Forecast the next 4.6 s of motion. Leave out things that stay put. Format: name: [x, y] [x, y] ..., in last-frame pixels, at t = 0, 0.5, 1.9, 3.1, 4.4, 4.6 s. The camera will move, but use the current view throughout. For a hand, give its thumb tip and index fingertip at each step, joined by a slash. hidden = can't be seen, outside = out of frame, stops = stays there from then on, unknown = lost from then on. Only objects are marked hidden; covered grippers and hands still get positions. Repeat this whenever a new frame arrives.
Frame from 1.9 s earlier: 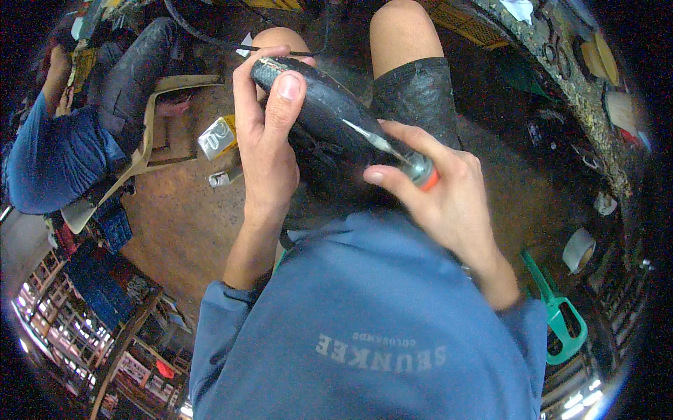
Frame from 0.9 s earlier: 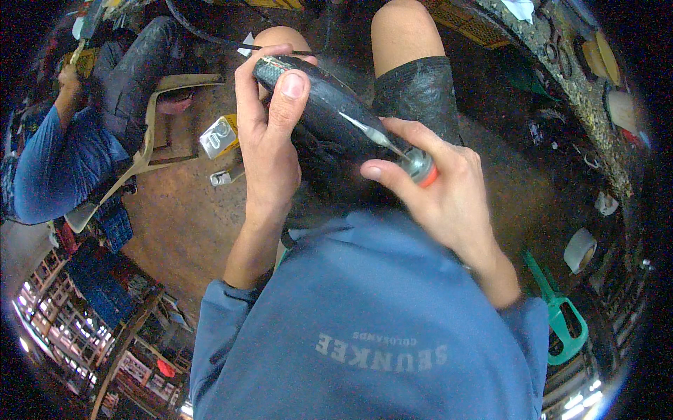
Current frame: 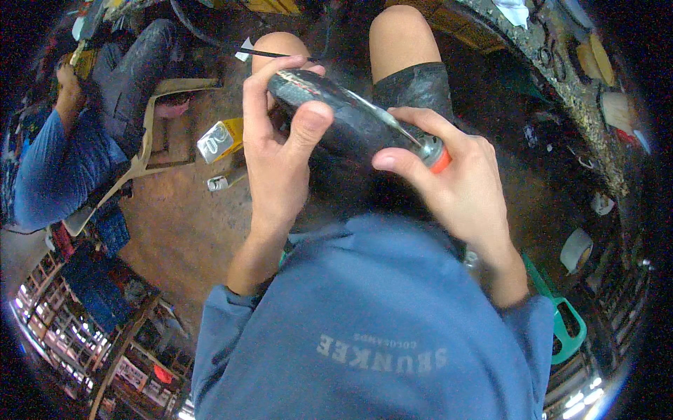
black shoe: [349, 122] [320, 97] [342, 143] [342, 146] [331, 127] [300, 108]
orange rotary tool with pointed bit: [433, 153] [439, 113] [428, 107] [422, 106] [436, 105] [408, 144]
left hand: [320, 94]/[292, 60] [281, 22]/[321, 28] [345, 61]/[347, 72] [345, 66]/[350, 77] [319, 50]/[331, 67] [234, 35]/[267, 39]
right hand: [381, 156]/[402, 127] [395, 120]/[422, 106] [411, 106]/[425, 100] [399, 110]/[410, 101] [398, 111]/[416, 98] [363, 157]/[359, 102]

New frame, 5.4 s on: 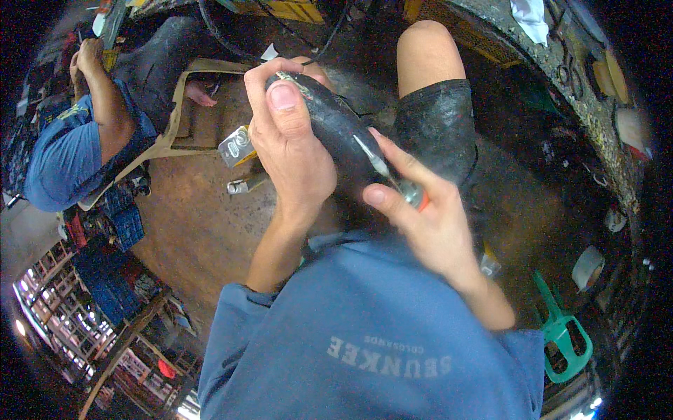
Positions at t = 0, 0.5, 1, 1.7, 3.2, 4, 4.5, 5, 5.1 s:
black shoe: [339, 134] [343, 134] [345, 134] [349, 135] [353, 144] [357, 145] [343, 143] [363, 139] [365, 140]
orange rotary tool with pointed bit: [413, 195] [415, 193] [417, 194] [422, 197] [427, 211] [431, 208] [441, 191] [433, 195] [434, 195]
left hand: [269, 78]/[295, 66] [279, 75]/[300, 66] [285, 75]/[301, 66] [299, 79]/[305, 69] [276, 96]/[313, 82] [292, 97]/[319, 83] [255, 73]/[296, 58] [308, 74]/[336, 62] [310, 74]/[339, 63]
right hand: [366, 197]/[374, 147] [368, 195]/[376, 146] [371, 194]/[378, 144] [374, 196]/[382, 145] [378, 213]/[386, 156] [385, 211]/[392, 154] [389, 198]/[388, 140] [383, 201]/[385, 151] [385, 202]/[386, 152]

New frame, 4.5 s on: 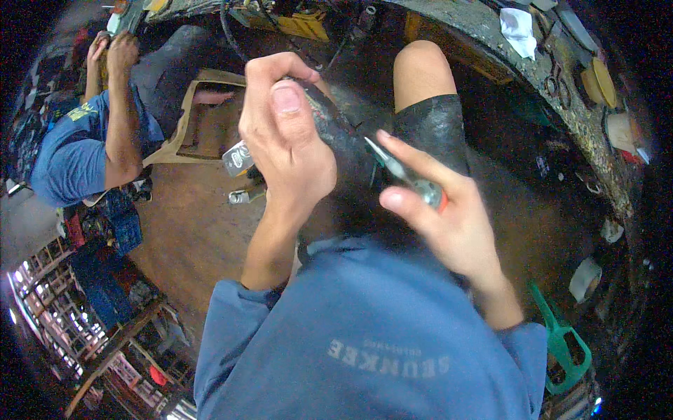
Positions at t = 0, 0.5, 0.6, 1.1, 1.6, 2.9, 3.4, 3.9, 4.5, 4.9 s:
black shoe: [343, 147] [360, 145] [362, 146] [360, 140] [363, 141] [365, 146] [369, 145] [368, 148] [353, 144] [353, 191]
orange rotary tool with pointed bit: [431, 194] [424, 199] [425, 200] [424, 199] [428, 200] [427, 195] [428, 195] [427, 196] [431, 187] [443, 177]
left hand: [273, 82]/[305, 73] [315, 87]/[339, 78] [317, 86]/[341, 79] [315, 86]/[336, 79] [323, 91]/[345, 80] [326, 80]/[351, 80] [333, 79]/[355, 84] [332, 81]/[355, 85] [302, 60]/[348, 72] [357, 101]/[366, 138]
right hand: [383, 200]/[383, 149] [378, 204]/[381, 160] [380, 204]/[381, 160] [372, 202]/[377, 156] [374, 196]/[378, 152] [378, 195]/[381, 158] [378, 196]/[382, 159] [376, 197]/[381, 159] [390, 193]/[393, 163] [404, 181]/[434, 173]

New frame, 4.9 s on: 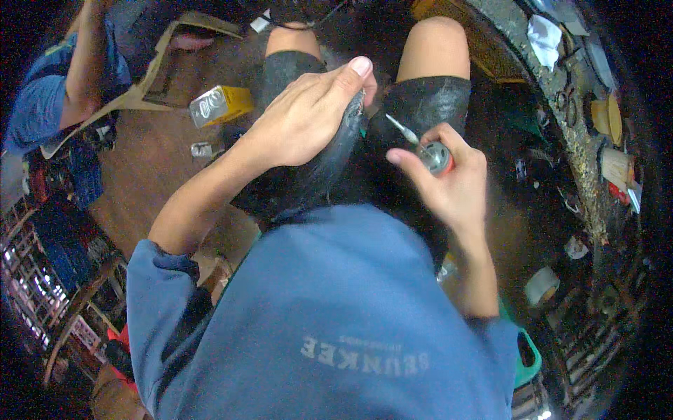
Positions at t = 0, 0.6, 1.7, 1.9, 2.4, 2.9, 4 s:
black shoe: [334, 155] [349, 148] stops
orange rotary tool with pointed bit: [435, 159] [416, 151] [410, 149] [410, 150] stops
left hand: [360, 54]/[358, 99] [347, 63]/[343, 90] [340, 55]/[341, 90] stops
right hand: [392, 154]/[425, 152] [382, 141]/[408, 146] [373, 139]/[401, 146] [374, 140]/[401, 145] [373, 139]/[401, 147] [372, 138]/[403, 152] [374, 145]/[401, 148]

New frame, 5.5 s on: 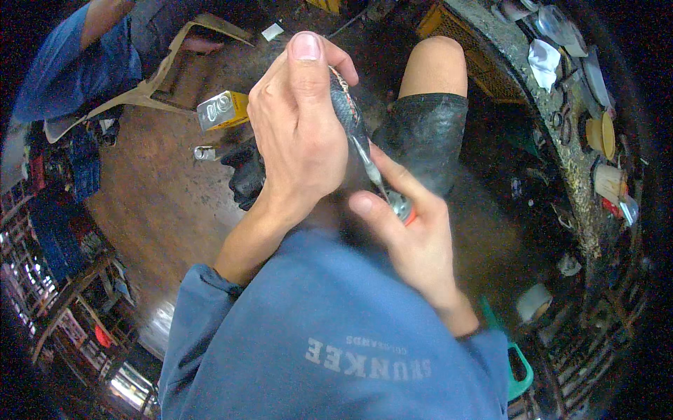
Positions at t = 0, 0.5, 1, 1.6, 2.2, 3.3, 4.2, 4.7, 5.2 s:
left hand: [299, 32]/[343, 79] [301, 36]/[346, 80] [295, 33]/[344, 82] [308, 38]/[350, 86] [309, 40]/[351, 91] [302, 43]/[350, 92] [304, 44]/[350, 95] [310, 48]/[352, 94] [302, 49]/[349, 95]
right hand: [348, 202]/[364, 146] [349, 198]/[364, 147] [344, 203]/[359, 148] [348, 204]/[363, 152] [352, 199]/[365, 160] [349, 197]/[363, 161] [349, 198]/[363, 160] [351, 201]/[363, 163] [350, 204]/[359, 166]

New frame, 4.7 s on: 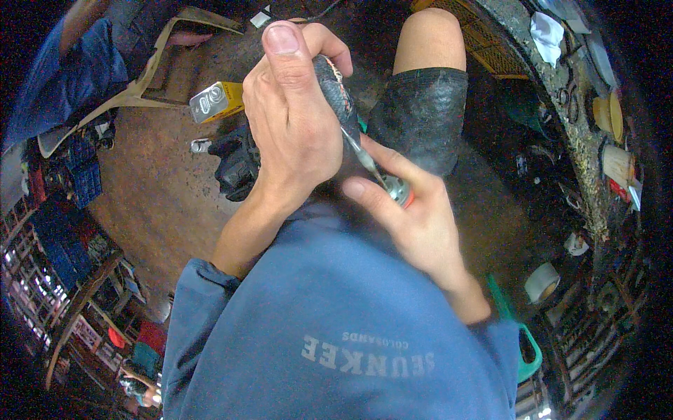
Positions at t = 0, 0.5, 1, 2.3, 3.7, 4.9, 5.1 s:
black shoe: [346, 120] [343, 120] [344, 121] [344, 122] [374, 113] [378, 113] [329, 105]
orange rotary tool with pointed bit: [397, 191] [396, 194] [395, 193] [397, 191] [453, 150] [477, 133] [492, 135]
left hand: [275, 25]/[339, 73] [269, 28]/[336, 74] [271, 28]/[337, 76] [273, 28]/[338, 81] [358, 22]/[364, 60] [375, 23]/[369, 65] outside/[339, 46]
right hand: [346, 189]/[358, 146] [346, 192]/[354, 150] [344, 194]/[355, 150] [345, 190]/[355, 153] [380, 134]/[425, 109] [439, 126]/[450, 107] [459, 119]/[470, 108]

